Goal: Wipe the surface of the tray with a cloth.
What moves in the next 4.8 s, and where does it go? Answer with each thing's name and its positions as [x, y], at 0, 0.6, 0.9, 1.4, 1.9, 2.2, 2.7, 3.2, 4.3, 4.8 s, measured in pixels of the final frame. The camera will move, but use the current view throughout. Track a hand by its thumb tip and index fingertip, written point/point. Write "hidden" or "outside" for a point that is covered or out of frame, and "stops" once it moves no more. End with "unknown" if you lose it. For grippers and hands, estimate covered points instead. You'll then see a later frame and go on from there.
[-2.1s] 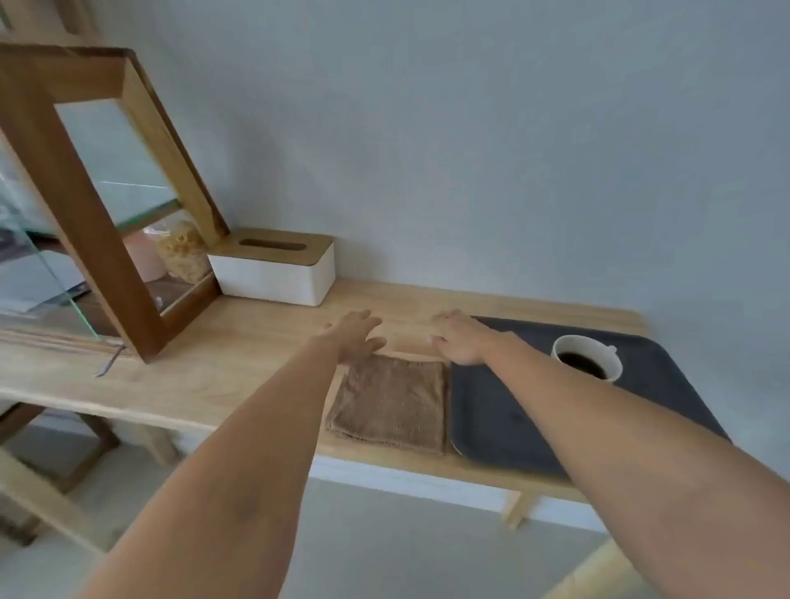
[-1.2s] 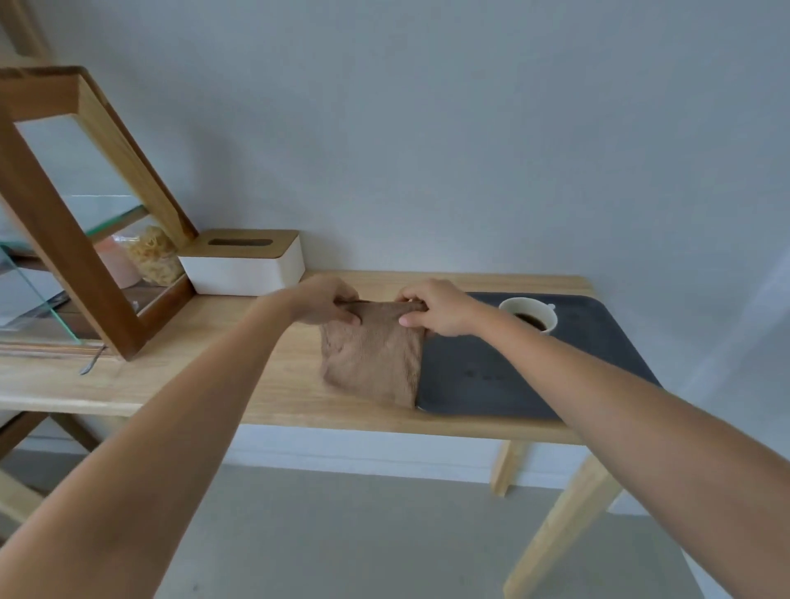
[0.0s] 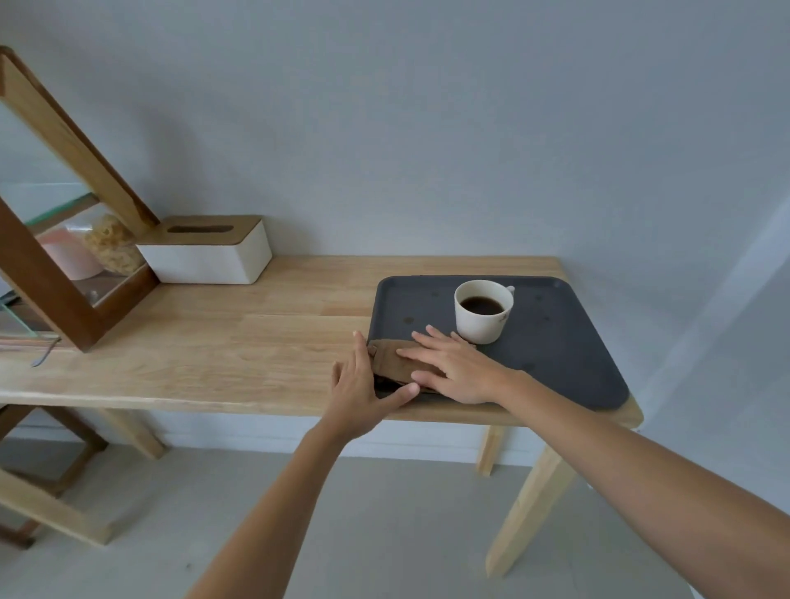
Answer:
brown cloth: [407, 364] [406, 327] [403, 297] [405, 286] [401, 323] [409, 349] [501, 367] [542, 364] stops
white cup of coffee: [483, 311] [483, 311] [483, 311] [483, 311] [483, 311] [483, 311] [483, 311] [483, 311] [415, 276] [410, 276]
left hand: [418, 383]/[356, 331] [412, 373]/[343, 335] [410, 372]/[343, 334] [408, 369]/[347, 331] [410, 369]/[346, 332] [411, 373]/[343, 331] [408, 373]/[353, 334] [430, 351]/[386, 304] [415, 290]/[402, 263] [415, 303]/[387, 274]
right hand: [415, 371]/[400, 348] [400, 327]/[397, 306] [399, 299]/[401, 283] [404, 285]/[392, 267] [396, 326]/[385, 303] [414, 353]/[392, 334] [517, 366]/[487, 352] [539, 330]/[523, 309] [435, 279]/[431, 263] [452, 291]/[452, 268]

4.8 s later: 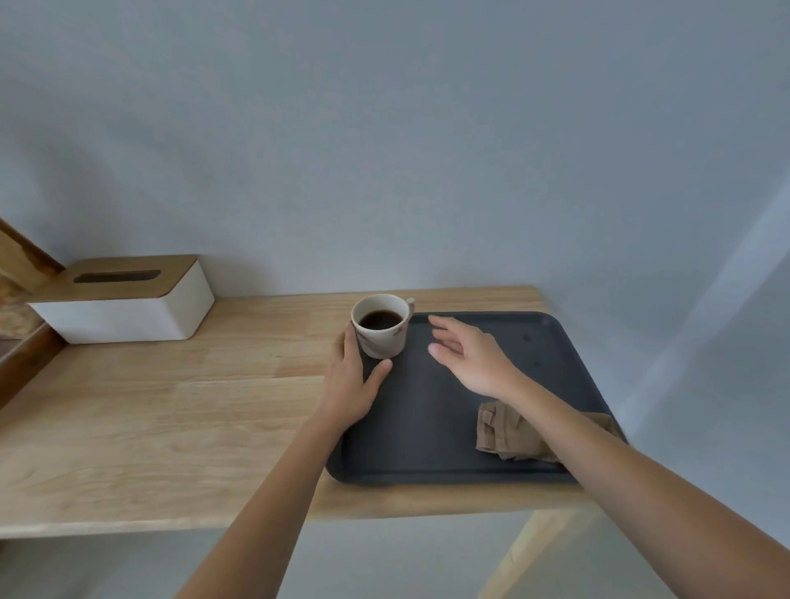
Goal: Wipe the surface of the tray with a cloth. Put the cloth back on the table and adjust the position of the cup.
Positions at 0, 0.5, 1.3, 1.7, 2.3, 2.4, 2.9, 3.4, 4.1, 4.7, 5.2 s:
brown cloth: [537, 435] [541, 430] [470, 333] [508, 397] [503, 328] [503, 329] [514, 401] [541, 426] [552, 401] [395, 387] [250, 449]
left hand: [390, 361]/[354, 324] [444, 425]/[398, 384] [442, 426]/[399, 385] [446, 421]/[404, 381] [442, 425]/[399, 384] [441, 424]/[398, 383] [441, 423]/[399, 384] [506, 443]/[503, 389] [549, 351]/[532, 356] [343, 325]/[337, 329] [221, 375]/[199, 359]
right hand: [433, 347]/[430, 316] [527, 442]/[496, 410] [454, 337]/[439, 319] [496, 407]/[473, 377] [497, 334]/[480, 314] [496, 336]/[481, 315] [503, 417]/[483, 379] [567, 461]/[555, 418] [570, 394]/[557, 377] [433, 325]/[417, 345] [301, 367]/[309, 361]

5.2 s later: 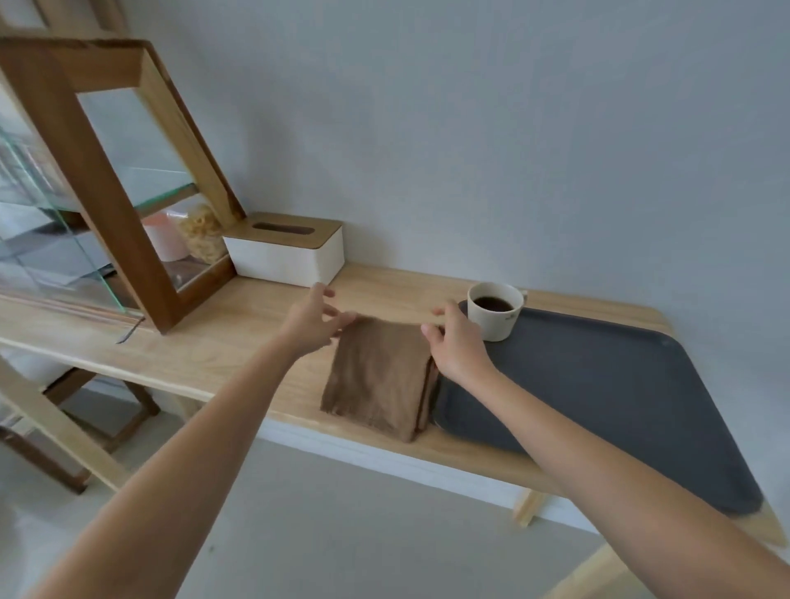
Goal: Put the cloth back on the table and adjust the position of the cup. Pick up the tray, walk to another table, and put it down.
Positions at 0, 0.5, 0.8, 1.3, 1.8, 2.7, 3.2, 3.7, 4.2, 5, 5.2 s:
white cup of coffee: [494, 311] [494, 311] [494, 311] [493, 311] [562, 336] [565, 356] [578, 359] [779, 417] outside hidden hidden
dark gray tray: [580, 398] [580, 398] [580, 398] [580, 398] [580, 398] [563, 390] [569, 396] [743, 459] outside hidden hidden
left hand: [360, 315]/[342, 300] [355, 403]/[370, 345] [432, 315]/[428, 284] [481, 326]/[472, 298] [552, 350]/[539, 316] [464, 341]/[451, 323] [463, 333]/[461, 325] [611, 340]/[608, 336] outside unknown
right hand: [425, 324]/[429, 322] [395, 389]/[414, 344] [527, 322]/[525, 311] [514, 323]/[516, 305] [587, 354]/[594, 337] [688, 400]/[681, 384] [726, 408]/[715, 401] outside unknown

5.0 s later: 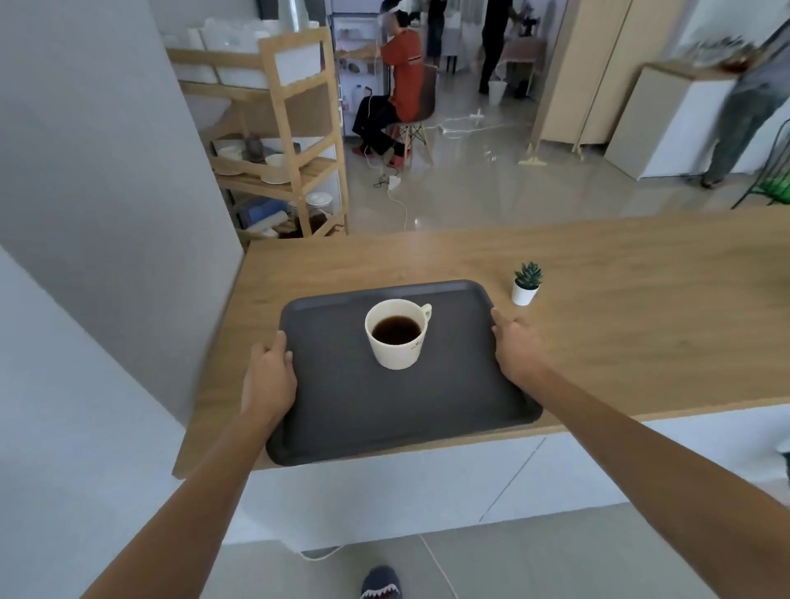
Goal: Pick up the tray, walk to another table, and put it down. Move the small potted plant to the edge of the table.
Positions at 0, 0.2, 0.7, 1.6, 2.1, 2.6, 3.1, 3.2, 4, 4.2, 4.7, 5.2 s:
white cup of coffee: [396, 333] [402, 316] [414, 295] [412, 278] stops
dark gray tray: [399, 368] [403, 347] [414, 320] [410, 307] stops
small succulent in white pot: [527, 284] [527, 284] [527, 284] [527, 284] [527, 284] [529, 277] [418, 207] [379, 208] [268, 233] stops
left hand: [285, 351]/[280, 331] [306, 326]/[298, 309] [334, 303]/[327, 291] [338, 295]/[328, 282] [495, 276]/[501, 267] [521, 278]/[525, 272] [405, 209]/[410, 204] [369, 211]/[372, 207] [259, 237]/[260, 235] [261, 236]/[261, 236] [311, 247]/[303, 253] [400, 372]/[387, 351]
right hand: [499, 326]/[494, 310] [494, 312]/[493, 296] [489, 292]/[489, 279] [478, 281]/[479, 270] [553, 278]/[550, 270] [548, 287]/[538, 279] [440, 214]/[426, 208] [401, 213]/[389, 209] [284, 242]/[275, 234] [286, 243]/[283, 235] [382, 230]/[374, 229] [441, 356]/[449, 341]

